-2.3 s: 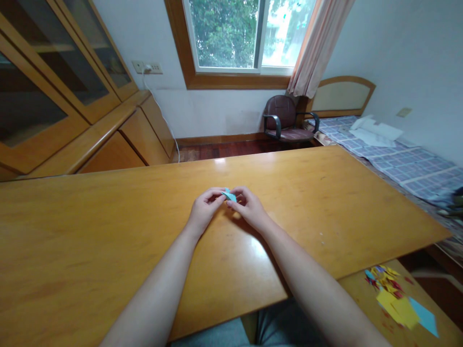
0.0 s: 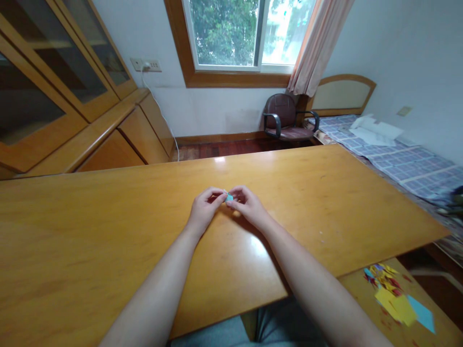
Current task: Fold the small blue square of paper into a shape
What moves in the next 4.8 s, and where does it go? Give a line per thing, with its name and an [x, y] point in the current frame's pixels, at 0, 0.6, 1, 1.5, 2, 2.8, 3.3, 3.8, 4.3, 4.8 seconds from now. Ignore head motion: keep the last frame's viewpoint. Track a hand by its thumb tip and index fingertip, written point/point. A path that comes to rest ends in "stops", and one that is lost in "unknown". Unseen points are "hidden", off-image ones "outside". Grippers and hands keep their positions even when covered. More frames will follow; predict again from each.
right hand: [227, 203]/[230, 196] [229, 204]/[229, 197] [229, 204]/[229, 194] [233, 198]/[234, 193] [231, 198]/[233, 195] [234, 196]/[233, 193] [230, 203]/[231, 197] [230, 205]/[230, 201] [233, 199]/[233, 200] [232, 199]/[232, 198]

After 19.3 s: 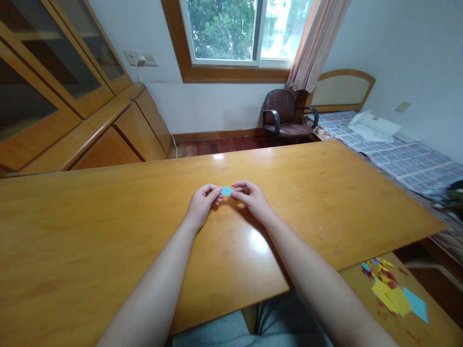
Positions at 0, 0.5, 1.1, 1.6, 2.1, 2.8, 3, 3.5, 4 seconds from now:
left hand: [222, 189]/[220, 194] [223, 190]/[223, 196] [224, 189]/[224, 197] [228, 191]/[227, 200] stops

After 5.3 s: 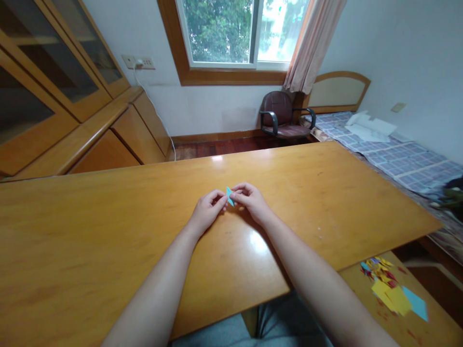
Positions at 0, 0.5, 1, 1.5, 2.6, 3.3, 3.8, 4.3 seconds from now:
small folded blue paper: [229, 197] [229, 197] [227, 197] [228, 196] [228, 197] [227, 199] [227, 202] [229, 207]
right hand: [231, 196]/[233, 192] [231, 196]/[233, 191] [231, 196]/[232, 190] [232, 195]/[233, 189] [232, 197]/[234, 190] [230, 198]/[231, 194] [230, 198]/[229, 198] [230, 200]/[228, 202]

